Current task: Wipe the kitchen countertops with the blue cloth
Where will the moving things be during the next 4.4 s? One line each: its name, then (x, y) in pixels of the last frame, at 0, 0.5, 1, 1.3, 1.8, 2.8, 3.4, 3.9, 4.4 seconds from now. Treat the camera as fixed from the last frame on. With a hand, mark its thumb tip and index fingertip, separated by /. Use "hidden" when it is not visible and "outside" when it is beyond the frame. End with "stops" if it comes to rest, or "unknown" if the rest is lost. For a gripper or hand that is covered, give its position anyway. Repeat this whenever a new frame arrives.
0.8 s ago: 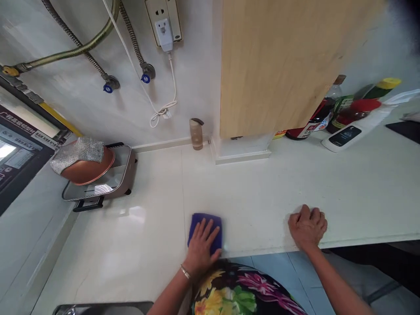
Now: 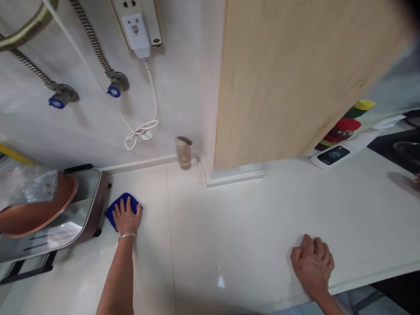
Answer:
blue cloth: (123, 212) (150, 180) (196, 199) (222, 229) (194, 276) (148, 189) (195, 203) (212, 253) (148, 257)
left hand: (138, 205)/(127, 199) (163, 177)/(153, 171) (210, 204)/(204, 190) (238, 242)/(234, 221) (205, 294)/(209, 270) (163, 185)/(152, 180) (211, 209)/(205, 194) (226, 267)/(227, 246) (165, 260)/(160, 242)

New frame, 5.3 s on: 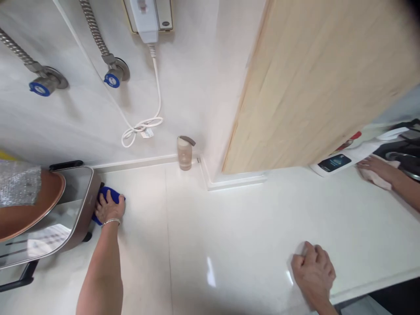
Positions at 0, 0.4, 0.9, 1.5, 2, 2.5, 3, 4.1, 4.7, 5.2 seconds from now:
blue cloth: (108, 205) (134, 189) (187, 194) (216, 268) (159, 261) (149, 210) (196, 212) (218, 282) (196, 215) (179, 191)
left hand: (121, 195)/(107, 193) (150, 183)/(138, 179) (201, 199)/(195, 185) (230, 289)/(235, 264) (173, 270)/(173, 249) (165, 206)/(153, 197) (211, 218)/(205, 202) (235, 291)/(240, 266) (210, 213)/(204, 199) (191, 187)/(187, 178)

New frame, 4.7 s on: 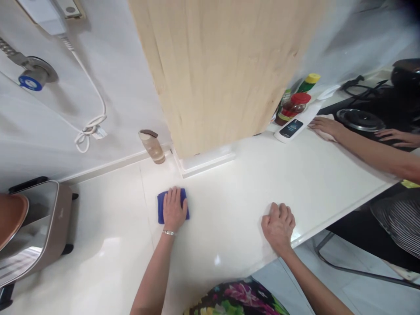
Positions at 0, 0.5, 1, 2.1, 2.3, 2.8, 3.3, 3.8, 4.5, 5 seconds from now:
blue cloth: (173, 205) (155, 186) (132, 180) (112, 285) (145, 291) (213, 252) (188, 224) (169, 192) (141, 185) (98, 207)
left hand: (185, 200)/(179, 189) (165, 180)/(161, 172) (142, 172)/(136, 166) (126, 265)/(114, 254) (161, 276)/(151, 258) (233, 262)/(231, 238) (204, 221)/(200, 206) (179, 184)/(175, 176) (151, 177)/(147, 170) (106, 194)/(99, 190)

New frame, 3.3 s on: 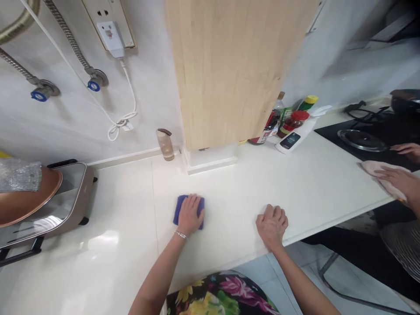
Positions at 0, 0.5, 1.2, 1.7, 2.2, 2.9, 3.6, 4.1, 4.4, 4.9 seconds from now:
blue cloth: (189, 212) (175, 185) (153, 177) (114, 191) (108, 222) (158, 266) (189, 210) (174, 177) (175, 172) (147, 184)
left hand: (203, 211)/(201, 198) (185, 178)/(182, 171) (161, 169)/(158, 164) (122, 179)/(116, 175) (118, 208)/(111, 203) (173, 260)/(170, 240) (201, 209)/(202, 196) (183, 171)/(180, 164) (183, 166)/(179, 160) (156, 177)/(152, 171)

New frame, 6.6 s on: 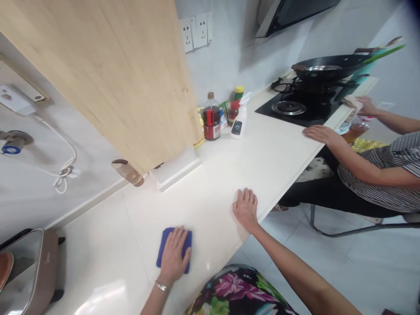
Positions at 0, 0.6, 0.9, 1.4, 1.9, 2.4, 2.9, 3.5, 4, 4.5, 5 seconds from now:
blue cloth: (175, 249) (173, 207) (207, 200) (216, 209) (218, 210) (230, 172) (183, 198) (229, 225) (277, 183) (237, 197) (244, 213)
left hand: (187, 248)/(187, 231) (181, 197)/(174, 191) (221, 207)/(218, 192) (182, 211)/(181, 200) (161, 211)/(155, 204) (161, 211)/(155, 202) (159, 212)/(155, 204) (159, 209)/(155, 202) (160, 208)/(155, 201) stops
right hand: (237, 203)/(239, 191) (237, 204)/(239, 192) (237, 204)/(239, 192) (238, 202)/(238, 193) (214, 206)/(204, 198) (222, 168)/(224, 160) (175, 199)/(175, 187) (219, 228)/(214, 210) (265, 179)/(269, 171) (227, 194)/(231, 183) (237, 213)/(233, 198)

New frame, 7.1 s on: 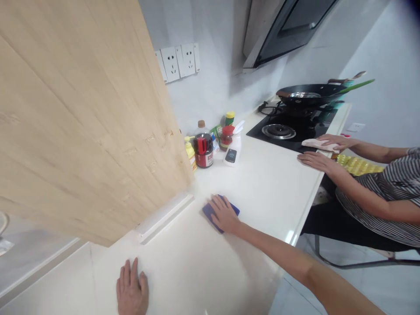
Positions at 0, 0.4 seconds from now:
blue cloth: (220, 214) (216, 205)

